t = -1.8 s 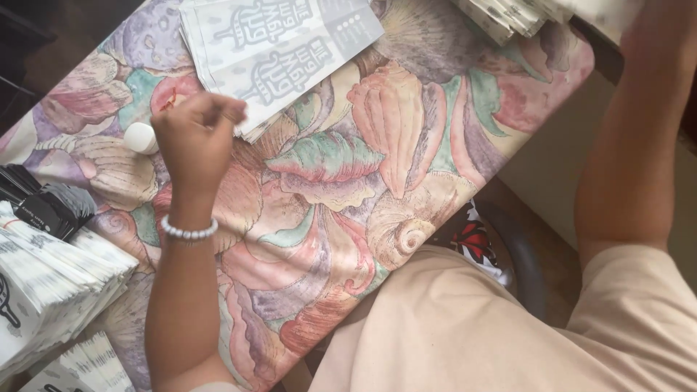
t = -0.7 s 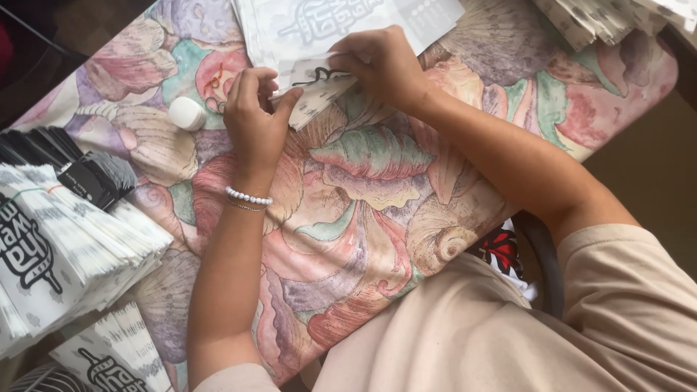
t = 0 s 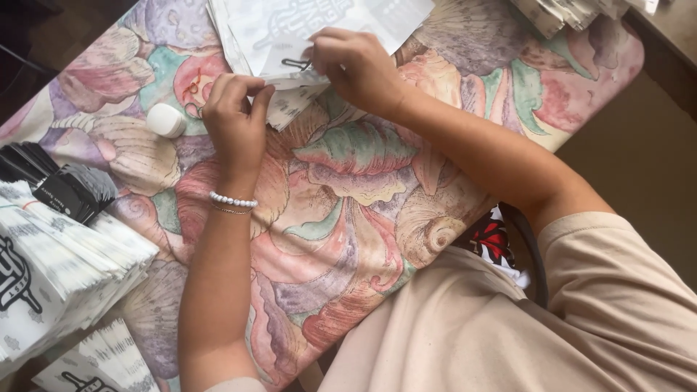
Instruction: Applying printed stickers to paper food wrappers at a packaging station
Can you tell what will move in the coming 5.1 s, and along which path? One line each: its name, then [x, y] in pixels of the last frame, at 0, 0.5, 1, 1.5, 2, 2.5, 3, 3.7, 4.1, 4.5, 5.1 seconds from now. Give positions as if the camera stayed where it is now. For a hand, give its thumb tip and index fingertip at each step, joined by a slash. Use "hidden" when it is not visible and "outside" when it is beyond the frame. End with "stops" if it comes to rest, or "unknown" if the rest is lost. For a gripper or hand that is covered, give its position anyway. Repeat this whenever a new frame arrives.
bunch of printed white paper wrappers: [314, 27] [312, 27] [321, 17] [315, 27] [312, 42] [358, 33] [408, 128] [418, 112] [429, 109] [431, 104] [428, 101]
left hand: [272, 83]/[265, 86] [273, 85]/[265, 88] [291, 108]/[276, 92] [287, 94]/[284, 98] [298, 95]/[255, 62] [306, 111]/[292, 76] [357, 141]/[354, 121] [376, 155]/[367, 130] [358, 144]/[361, 133] [357, 145]/[355, 121] [358, 143]/[356, 125]
right hand: [324, 53]/[322, 74] [299, 83]/[283, 70] [308, 42]/[306, 37] [296, 77]/[303, 73] [307, 73]/[294, 51] [391, 52]/[418, 65] [436, 148]/[473, 100] [501, 104]/[555, 44] [510, 96]/[549, 48] [511, 95]/[551, 51] [496, 106]/[536, 54]

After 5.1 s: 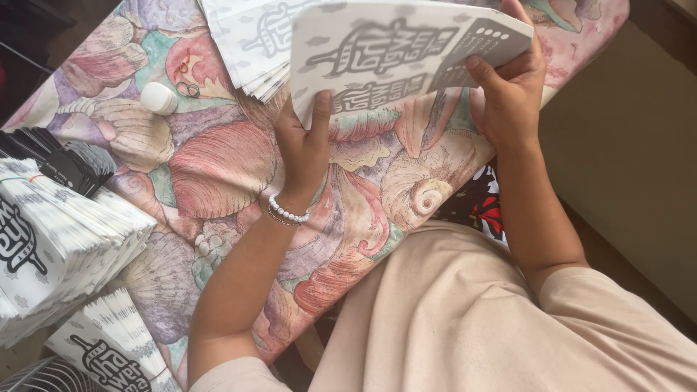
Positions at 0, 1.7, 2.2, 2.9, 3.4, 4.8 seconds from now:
bunch of printed white paper wrappers: [403, 60] [377, 80] [389, 159] [385, 154] [384, 158] [395, 156]
left hand: [328, 98]/[330, 85] [336, 126]/[333, 156] [327, 126]/[318, 106] [305, 120]/[306, 118] [305, 114]/[301, 126] [317, 144]/[320, 115]
right hand: [469, 58]/[506, 3] outside/[417, 12] [357, 90]/[357, 100] [364, 98]/[343, 99] [375, 97]/[337, 111] [449, 68]/[410, 76]

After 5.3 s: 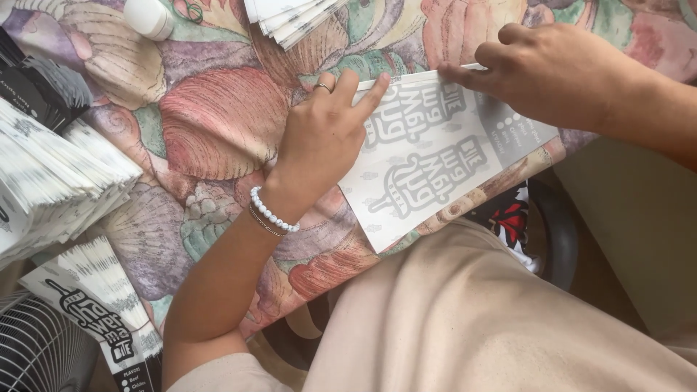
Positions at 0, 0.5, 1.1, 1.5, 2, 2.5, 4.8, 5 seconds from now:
bunch of printed white paper wrappers: [433, 147] [440, 149] [429, 150] [421, 145] [429, 147] [431, 145] [466, 82] [461, 85]
left hand: [348, 113]/[383, 78] [352, 117]/[393, 77] [359, 117]/[384, 76] [347, 102]/[367, 76] [354, 103]/[379, 74] [361, 108]/[390, 72] [351, 79]/[354, 63] [348, 81]/[354, 73]
right hand: [513, 68]/[444, 69] [525, 66]/[447, 68] [506, 68]/[479, 59] [494, 82]/[485, 86] [400, 91]/[408, 95] [439, 85]/[437, 83] unknown

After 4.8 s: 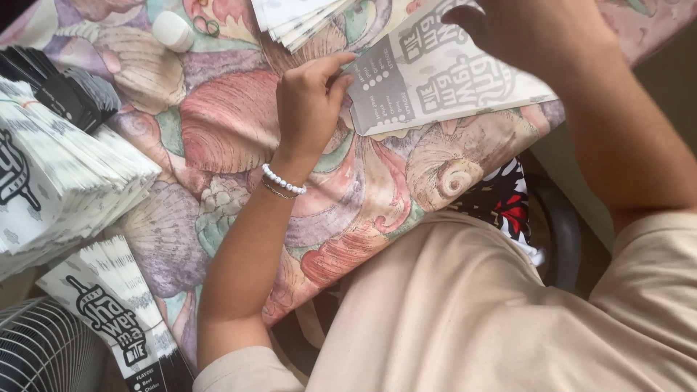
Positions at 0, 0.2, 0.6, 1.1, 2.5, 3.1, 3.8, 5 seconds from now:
bunch of printed white paper wrappers: [452, 68] [448, 69] [469, 78] [465, 82] [456, 86] [462, 87] [466, 82] [466, 78]
left hand: [352, 73]/[354, 59] [350, 75]/[354, 67] [368, 124]/[375, 124] [367, 131]/[370, 125] [361, 129]/[370, 128] [366, 126]/[370, 126] [375, 126]/[392, 111] [366, 138]/[416, 110]

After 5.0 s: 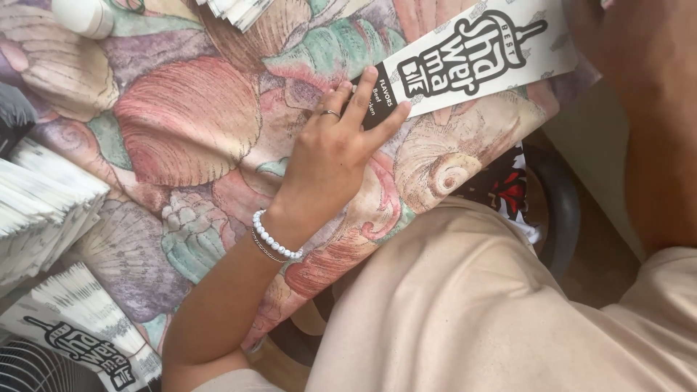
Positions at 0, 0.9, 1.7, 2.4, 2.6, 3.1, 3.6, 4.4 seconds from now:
bunch of printed white paper wrappers: [466, 60] [499, 91] [461, 119] [538, 187] [666, 176] outside outside hidden
left hand: [348, 136]/[406, 103] [353, 132]/[394, 105] [381, 134]/[428, 99] [403, 67]/[397, 63] [436, 82]/[426, 74] [402, 53]/[398, 56] [401, 47]/[399, 47] [309, 23]/[312, 26]

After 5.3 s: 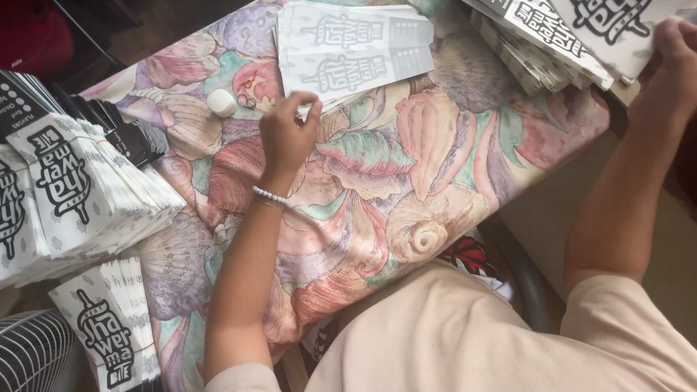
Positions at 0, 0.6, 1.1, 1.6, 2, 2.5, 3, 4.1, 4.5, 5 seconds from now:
bunch of printed white paper wrappers: [604, 22] [553, 35] [553, 35] hidden hidden hidden hidden hidden hidden hidden
bunch of printed white paper wrappers: [351, 49] [351, 49] [357, 50] [361, 58] [363, 63] [360, 53] [366, 49] [404, 123] [408, 113] [413, 114]
left hand: [324, 105]/[321, 102] [326, 114]/[318, 93] [321, 112]/[302, 83] [324, 105]/[310, 96] [318, 109]/[314, 106] [316, 105]/[315, 105] [316, 99]/[291, 78] [341, 141]/[338, 123] [338, 142]/[337, 126] [348, 148]/[349, 136]
right hand: [656, 24]/[662, 32] [388, 85]/[383, 44] [353, 88]/[351, 92] [354, 89]/[358, 87] [361, 79]/[358, 76] [333, 96]/[335, 99] [368, 66]/[366, 43] [469, 127]/[491, 82] [469, 127]/[482, 98] [467, 126]/[497, 85]

